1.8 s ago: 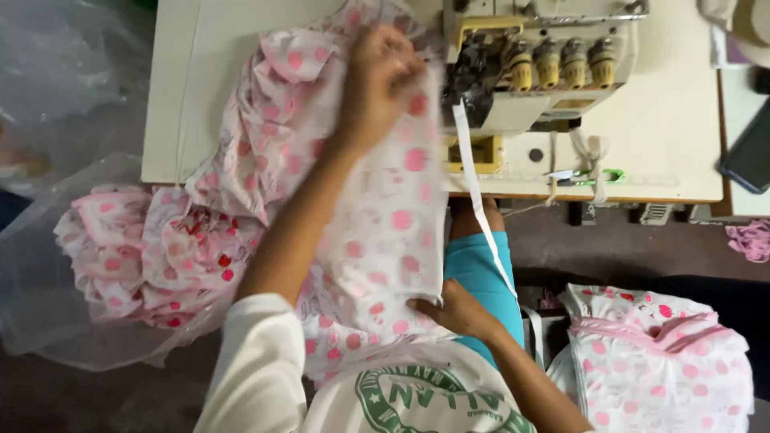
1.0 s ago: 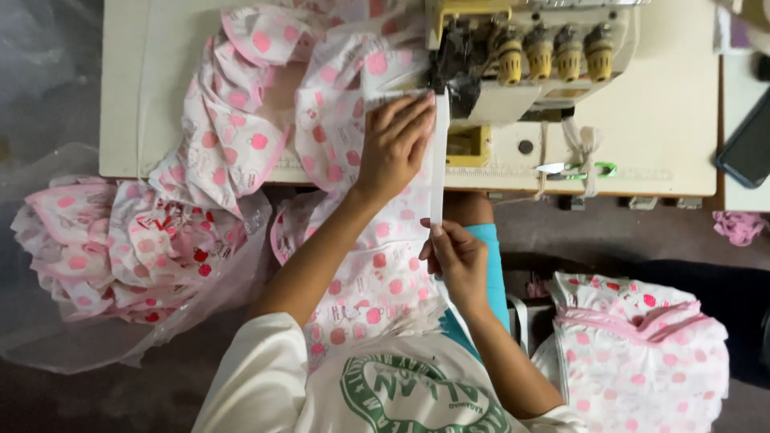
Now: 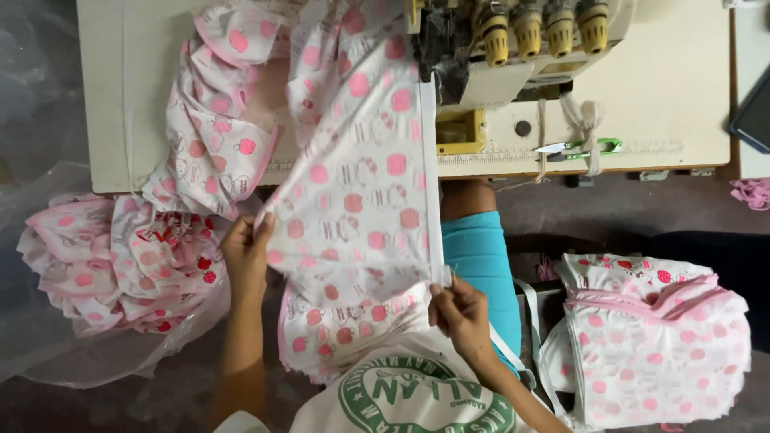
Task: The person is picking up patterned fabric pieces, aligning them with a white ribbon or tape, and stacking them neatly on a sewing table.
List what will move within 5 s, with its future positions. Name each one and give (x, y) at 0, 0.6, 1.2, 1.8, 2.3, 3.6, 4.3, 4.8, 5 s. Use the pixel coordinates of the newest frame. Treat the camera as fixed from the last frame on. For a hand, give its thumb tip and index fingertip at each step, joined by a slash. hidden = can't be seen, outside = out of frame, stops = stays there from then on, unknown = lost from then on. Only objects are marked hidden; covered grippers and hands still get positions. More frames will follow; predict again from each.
white elastic ribbon: (433, 216) (435, 143) (449, 196) (428, 175) (426, 201) (466, 209) (443, 210) stops
pink apple-print fabric piece: (361, 180) (333, 134) (350, 124) (352, 128) (351, 162) hidden (303, 114) stops
pink apple-print fabric piece: hidden (352, 298) (352, 298) (352, 298) (352, 298) (352, 298) (346, 279) (273, 226) (358, 212)
left hand: (270, 217)/(266, 234) (212, 84)/(209, 99) (272, 184)/(271, 201) (308, 193)/(306, 196) (261, 196)/(262, 216) unknown
right hand: (434, 287)/(431, 306) (432, 170)/(428, 158) (441, 127)/(434, 129) (419, 196)/(432, 177) (433, 246)/(427, 240) (526, 300)/(530, 306) (420, 263)/(416, 251) (377, 303)/(375, 297) (419, 272)/(438, 267)

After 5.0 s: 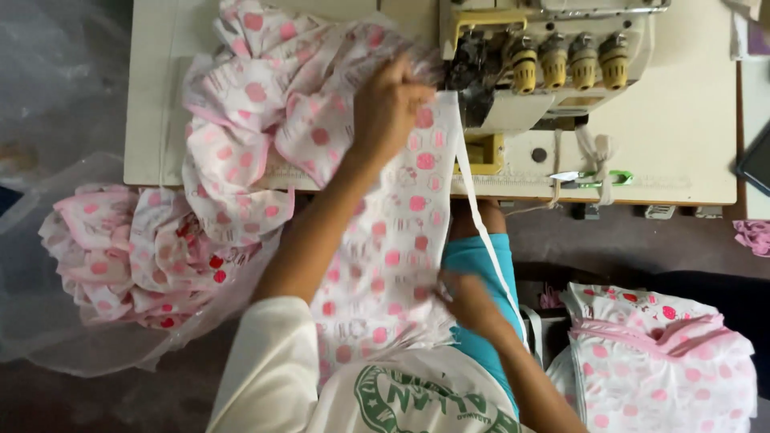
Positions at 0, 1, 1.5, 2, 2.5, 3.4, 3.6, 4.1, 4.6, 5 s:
white elastic ribbon: (473, 207) (448, 229) (457, 224) (462, 183) (463, 192) (455, 201) (459, 178) (463, 124) (479, 211) (470, 206)
pink apple-print fabric piece: (391, 210) (384, 187) (382, 195) (367, 156) (369, 122) (379, 173) (379, 153) (344, 91) (322, 83) (297, 74)
pink apple-print fabric piece: hidden hidden hidden hidden hidden (393, 249) (393, 249) (393, 249) (393, 249) (363, 275)
left hand: (424, 87)/(426, 91) (356, 218)/(329, 213) (305, 252)/(300, 260) (268, 153)/(262, 159) (237, 91)/(227, 82) (294, 215)/(290, 225) (285, 177)/(281, 184) (260, 63)/(254, 75) unknown
right hand: (431, 282)/(451, 278) (445, 303)/(442, 298) (453, 304)/(455, 312) (454, 227)/(451, 208) (456, 234)/(449, 237) (450, 264)/(440, 258) (455, 232)/(448, 219) (456, 151)/(445, 153) (510, 314)/(506, 311) (471, 278)/(470, 266)

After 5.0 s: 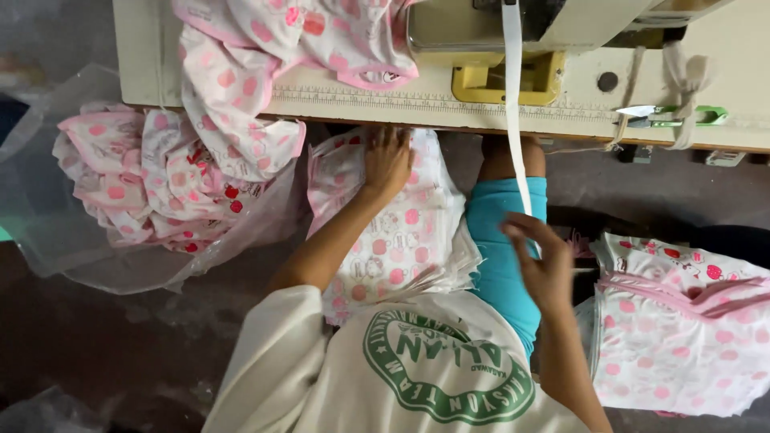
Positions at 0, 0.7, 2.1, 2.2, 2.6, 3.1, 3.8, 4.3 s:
white elastic ribbon: (516, 156) (516, 156) (482, 149) (485, 160) (497, 135) (509, 71) (488, 151) (483, 144)
pink apple-print fabric piece: (385, 223) (432, 156) (413, 127) (415, 130) (410, 105) (409, 56) (396, 70) (406, 93)
left hand: (410, 148)/(406, 131) (454, 3)/(452, 4) (328, 164)/(325, 178) (315, 171)/(313, 189) (282, 95)/(283, 114) outside (349, 134)/(341, 138) (328, 158)/(322, 178)
right hand: (506, 230)/(505, 217) (452, 239)/(474, 243) (471, 219)/(466, 221) (471, 247)/(463, 243) (491, 199)/(486, 180) (512, 100)/(507, 84) (479, 224)/(467, 241) (472, 203)/(465, 205)

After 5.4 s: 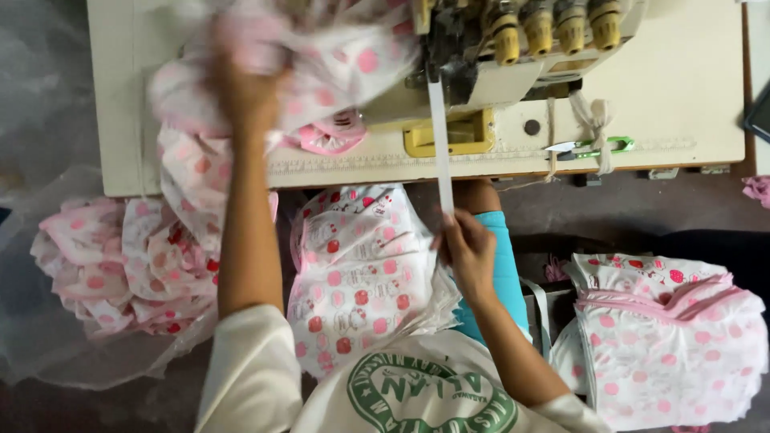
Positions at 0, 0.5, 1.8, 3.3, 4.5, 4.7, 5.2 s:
white elastic ribbon: (443, 168) (457, 203) (464, 186) (446, 203) (448, 189) (442, 166) (438, 182)
pink apple-print fabric piece: (325, 66) (322, 142) (322, 142) (322, 142) hidden hidden hidden
pink apple-print fabric piece: (361, 271) (361, 271) (387, 215) (370, 197) (353, 137) (358, 137) (367, 160)
left hand: (277, 61)/(227, 25) (340, 201)/(341, 198) (410, 91)/(407, 94) (277, 225)/(274, 241) (297, 214)/(291, 195) (352, 212)/(333, 198) (318, 214)/(307, 226)
right hand: (449, 216)/(435, 216) (495, 270)/(489, 273) (461, 226)/(478, 189) (456, 306)/(447, 303) (453, 271)/(453, 266) (425, 201)/(426, 205) (447, 242)/(441, 233)

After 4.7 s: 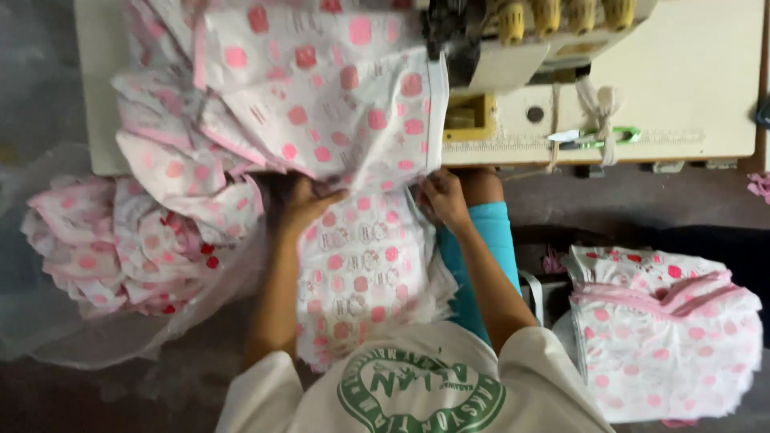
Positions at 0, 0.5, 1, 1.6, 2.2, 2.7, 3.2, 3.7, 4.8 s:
white elastic ribbon: (434, 144) (426, 159) (432, 82) (457, 171) (468, 179) (449, 176) (449, 176) (449, 176) (428, 167)
pink apple-print fabric piece: (349, 114) (356, 138) (335, 76) (294, 54) (273, 104) stops
pink apple-print fabric piece: hidden (354, 257) (354, 257) (354, 257) (359, 265) (358, 262) (361, 259) (327, 251) (352, 194)
left hand: (344, 193)/(324, 178) (307, 194)/(296, 206) (273, 81)/(259, 94) (282, 73)/(241, 60) (375, 165)/(372, 173) (377, 162)/(372, 172) (380, 170)/(378, 166) (292, 172)/(291, 168) (409, 95)/(419, 67)
right hand: (419, 182)/(419, 187) (439, 224)/(434, 215) (436, 117)/(436, 109) (493, 274)/(489, 281) (522, 266)/(529, 257) (419, 236)/(410, 228) (399, 240)/(397, 223) (373, 297)/(384, 263) (429, 229)/(415, 228)

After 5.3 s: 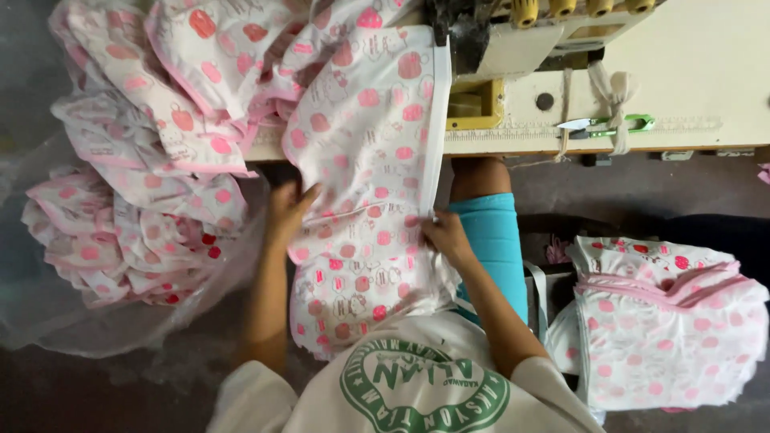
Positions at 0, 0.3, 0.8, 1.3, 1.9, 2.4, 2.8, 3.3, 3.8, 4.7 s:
white elastic ribbon: (436, 162) (443, 177) (444, 138) (445, 160) (437, 161) (442, 123) (443, 95) (482, 168) (480, 201) (462, 149)
pink apple-print fabric piece: (367, 150) (359, 165) (336, 115) (338, 93) (360, 130) (345, 108) (308, 48) (294, 65) (310, 98) (310, 98)
pink apple-print fabric piece: (363, 253) (363, 253) (363, 253) (363, 253) (363, 253) (363, 253) (363, 253) (363, 253) (358, 255) (345, 278)
left hand: (322, 194)/(311, 193) (264, 209)/(261, 222) (219, 91)/(213, 103) (214, 107)/(213, 111) (298, 208)/(295, 214) (252, 125)/(249, 140) (227, 27)/(224, 40) (241, 39)/(141, 18) (378, 176)/(373, 174) (361, 184)/(364, 185)
right hand: (423, 228)/(424, 231) (442, 274)/(430, 266) (443, 188)/(437, 173) (452, 243)/(446, 263) (433, 220)/(427, 218) (445, 163)/(443, 150) (444, 125)/(445, 124) (518, 284)/(514, 293) (534, 268)/(537, 260) (404, 257)/(411, 214)

